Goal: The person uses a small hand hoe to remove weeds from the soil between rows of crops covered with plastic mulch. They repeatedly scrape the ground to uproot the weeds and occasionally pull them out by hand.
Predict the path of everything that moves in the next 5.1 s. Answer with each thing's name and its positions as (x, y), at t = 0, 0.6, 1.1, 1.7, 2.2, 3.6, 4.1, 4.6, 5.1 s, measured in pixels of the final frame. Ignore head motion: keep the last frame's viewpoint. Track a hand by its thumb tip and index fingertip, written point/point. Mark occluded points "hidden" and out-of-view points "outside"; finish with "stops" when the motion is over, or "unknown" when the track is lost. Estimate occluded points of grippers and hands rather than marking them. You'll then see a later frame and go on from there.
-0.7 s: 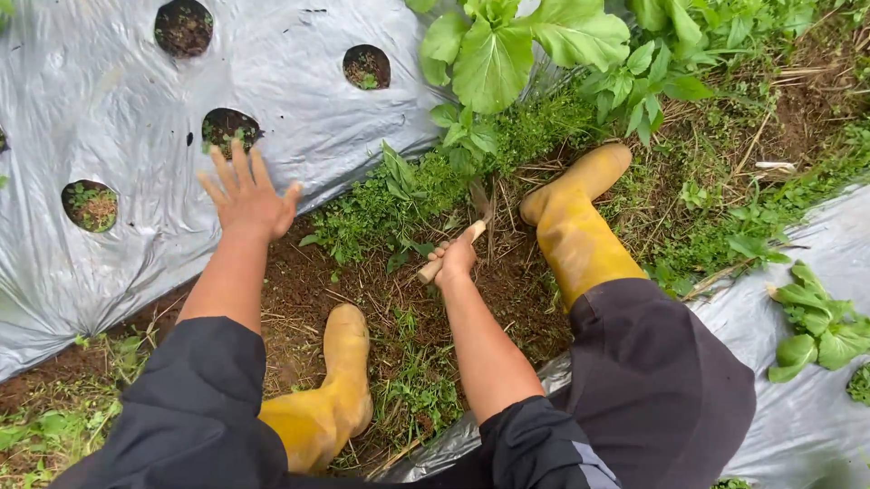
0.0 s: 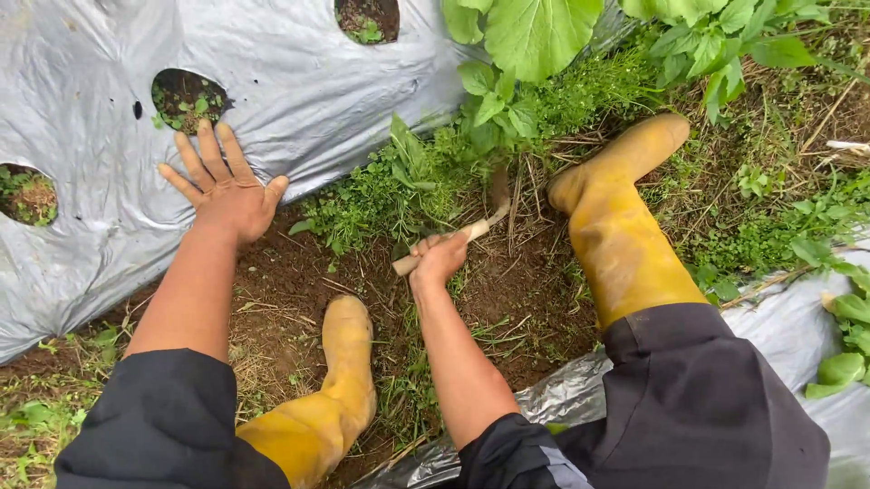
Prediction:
small hand hoe with wooden handle: (478, 228) (443, 226) (420, 237) (441, 235) (432, 235) (508, 300) (512, 296) (533, 318) (598, 264)
clump of green weeds: (385, 201) (386, 196) (376, 203) (378, 202) (380, 196) (384, 236) stops
left hand: (286, 173)/(220, 121) (290, 169)/(224, 117) (290, 170)/(225, 118) (288, 165)/(224, 114) (292, 163)/(229, 111) (478, 297)/(477, 279) (478, 298)/(472, 280) (469, 293)/(459, 276) (453, 300)/(451, 299)
right hand: (452, 229)/(437, 229) (427, 229)/(413, 233) (408, 244)/(403, 243) (427, 235)/(426, 236) (414, 250)/(411, 254) (548, 363)/(567, 344) (551, 365)/(577, 351) (558, 358)/(586, 346) (601, 329)/(620, 299)

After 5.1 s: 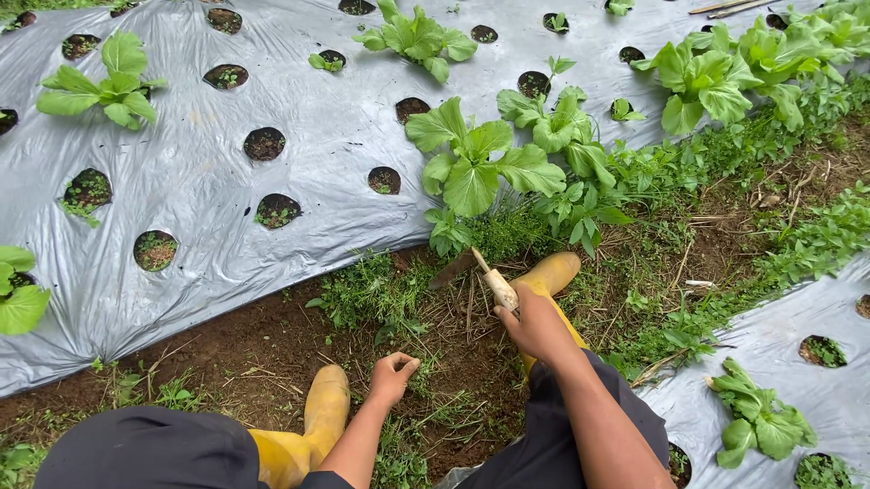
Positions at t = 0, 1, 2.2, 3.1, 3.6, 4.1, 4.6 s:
small hand hoe with wooden handle: (491, 276) (483, 307) (414, 305) (413, 314) (433, 316) (411, 300) (397, 312)
clump of green weeds: (371, 295) (363, 279) (350, 285) (356, 290) (358, 289) (354, 293) (357, 300)
left hand: (418, 359)/(416, 361) (405, 291)/(380, 268) (381, 287)/(385, 279) (374, 317)/(374, 304) (359, 282)/(336, 311) (339, 302)/(342, 309) (346, 315)/(335, 312)
right hand: (497, 314)/(510, 303) (496, 335)/(506, 326) (406, 306)/(396, 319) (405, 318)/(406, 326) (418, 322)/(423, 329) (393, 311)/(396, 316) (386, 318)/(400, 324)

